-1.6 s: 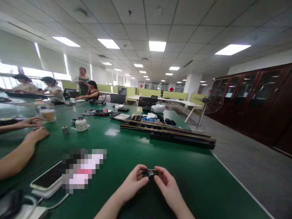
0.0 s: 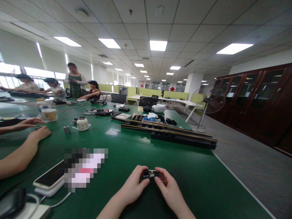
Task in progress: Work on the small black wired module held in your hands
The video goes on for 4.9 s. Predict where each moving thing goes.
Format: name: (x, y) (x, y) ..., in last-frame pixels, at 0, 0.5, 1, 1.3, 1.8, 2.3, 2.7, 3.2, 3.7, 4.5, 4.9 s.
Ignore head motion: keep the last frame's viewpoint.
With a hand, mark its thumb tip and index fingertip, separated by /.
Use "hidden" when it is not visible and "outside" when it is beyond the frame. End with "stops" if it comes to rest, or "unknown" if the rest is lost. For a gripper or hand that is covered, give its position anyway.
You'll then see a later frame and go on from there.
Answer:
small black electronic module: (150, 175) (149, 176) (150, 177) (150, 177) (148, 179) stops
tiny gray metal connector piece: (151, 175) (151, 176) (151, 176) (151, 177) (151, 179) (151, 180) (151, 180) (151, 179) (160, 168) (171, 164) (158, 174)
left hand: (147, 181)/(150, 170) (146, 182)/(149, 172) (146, 183)/(149, 174) (146, 183)/(149, 174) (146, 186)/(148, 175) (145, 188)/(148, 176) (145, 188)/(147, 177) stops
right hand: (155, 177)/(154, 169) (155, 178)/(153, 171) (155, 179)/(153, 171) (155, 180)/(154, 171) (156, 183)/(153, 176) (153, 185)/(151, 179) (154, 185)/(151, 179) (153, 183)/(150, 178) (161, 171)/(160, 164) (171, 166)/(169, 160) (159, 177)/(156, 169)

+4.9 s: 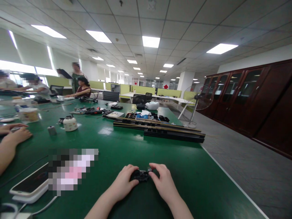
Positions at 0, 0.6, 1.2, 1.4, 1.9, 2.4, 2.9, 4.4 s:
small black electronic module: (141, 176) (139, 176) (142, 170) stops
tiny gray metal connector piece: (150, 170) (143, 177) (143, 170) (143, 169) stops
left hand: (136, 182)/(139, 171) (135, 182)/(140, 173) (141, 176)/(140, 164) (140, 174)/(140, 164) (139, 171)/(139, 164) (140, 173)/(140, 164) (140, 174)/(140, 164) (139, 172)/(139, 161)
right hand: (151, 172)/(148, 165) (144, 182)/(141, 177) (146, 175)/(145, 164) (146, 172)/(147, 163) stops

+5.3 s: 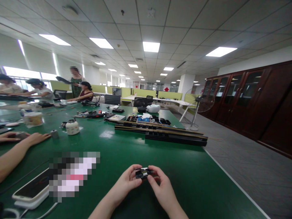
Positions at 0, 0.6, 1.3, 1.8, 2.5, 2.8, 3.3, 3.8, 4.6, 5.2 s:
small black electronic module: (143, 173) (143, 174) (143, 176) (143, 175) (143, 175) (144, 175) (143, 174) (143, 175) (143, 176) (143, 180)
tiny gray metal connector piece: (145, 173) (146, 174) (146, 175) (146, 176) (148, 172) (153, 168) (159, 164) (165, 162) (150, 173) (145, 180)
left hand: (142, 181)/(142, 168) (143, 181)/(142, 169) (143, 183)/(143, 170) (142, 182)/(143, 170) (144, 180)/(143, 171) (143, 180)/(143, 170) (142, 180)/(142, 168) (142, 181)/(142, 169) (143, 185)/(142, 170) (144, 187)/(143, 173)
right hand: (149, 176)/(148, 168) (147, 178)/(145, 171) (147, 179)/(145, 173) (147, 179)/(145, 175) (149, 174)/(148, 169) (153, 170)/(153, 164) (160, 166)/(159, 160) (165, 165)/(164, 158) (150, 177)/(148, 170) (146, 184)/(144, 179)

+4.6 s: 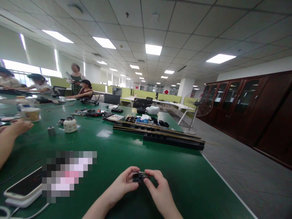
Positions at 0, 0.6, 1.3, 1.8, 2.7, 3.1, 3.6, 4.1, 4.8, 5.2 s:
small black electronic module: (139, 178) (139, 181) stops
tiny gray metal connector piece: (146, 175) (142, 181) stops
left hand: (139, 186)/(139, 171) (140, 189)/(140, 175) (133, 190)/(138, 178) (133, 189)/(138, 177) (132, 189)/(139, 176) (132, 190)/(138, 174) (133, 190)/(138, 177) stops
right hand: (146, 178)/(144, 172) (142, 186)/(140, 181) (144, 188)/(142, 173) (143, 189)/(141, 178) (142, 191)/(140, 183) (143, 189)/(140, 183) stops

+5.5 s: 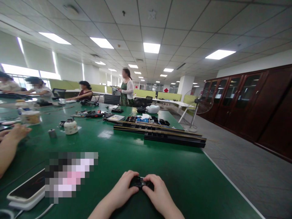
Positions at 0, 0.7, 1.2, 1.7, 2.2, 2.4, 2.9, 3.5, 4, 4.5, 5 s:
small black electronic module: (139, 182) (140, 182) (140, 182) (141, 182) (140, 182) (140, 182) (139, 182) (141, 175) stops
tiny gray metal connector piece: (144, 181) (153, 171) (161, 165) (160, 166) (153, 173) (146, 179) (143, 184) (143, 176) stops
left hand: (134, 190)/(139, 176) (135, 190)/(140, 177) (134, 190)/(139, 177) (135, 190)/(140, 178) (135, 190)/(139, 178) (135, 190)/(140, 178) (134, 191)/(139, 178) (140, 180)/(138, 166) (140, 178)/(139, 166) (140, 176)/(139, 171) (140, 179)/(139, 168)
right hand: (146, 187)/(142, 183) (153, 174)/(151, 167) (161, 167)/(162, 162) (160, 168)/(161, 162) (154, 175)/(152, 170) (148, 182)/(146, 176) (145, 190)/(142, 185) (147, 182)/(145, 172) (147, 179)/(145, 171) stops

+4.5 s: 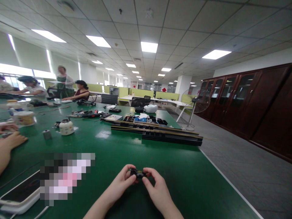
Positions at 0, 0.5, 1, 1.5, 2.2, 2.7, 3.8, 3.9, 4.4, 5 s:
tiny gray metal connector piece: (140, 173) (140, 174) (141, 176) (141, 176) (156, 165) (164, 162) (146, 172) (145, 173) (141, 180) (141, 179)
left hand: (137, 175)/(136, 170) (137, 179)/(137, 168) (138, 182)/(137, 170) (138, 183)/(138, 171) stops
right hand: (144, 178)/(143, 170) (143, 177)/(142, 171) (142, 180)/(140, 173) (142, 180)/(140, 175) (156, 167)/(155, 161) (163, 164)/(163, 158) (147, 174)/(146, 169) (146, 175)/(145, 170) (141, 184)/(139, 179) (144, 184)/(141, 175)

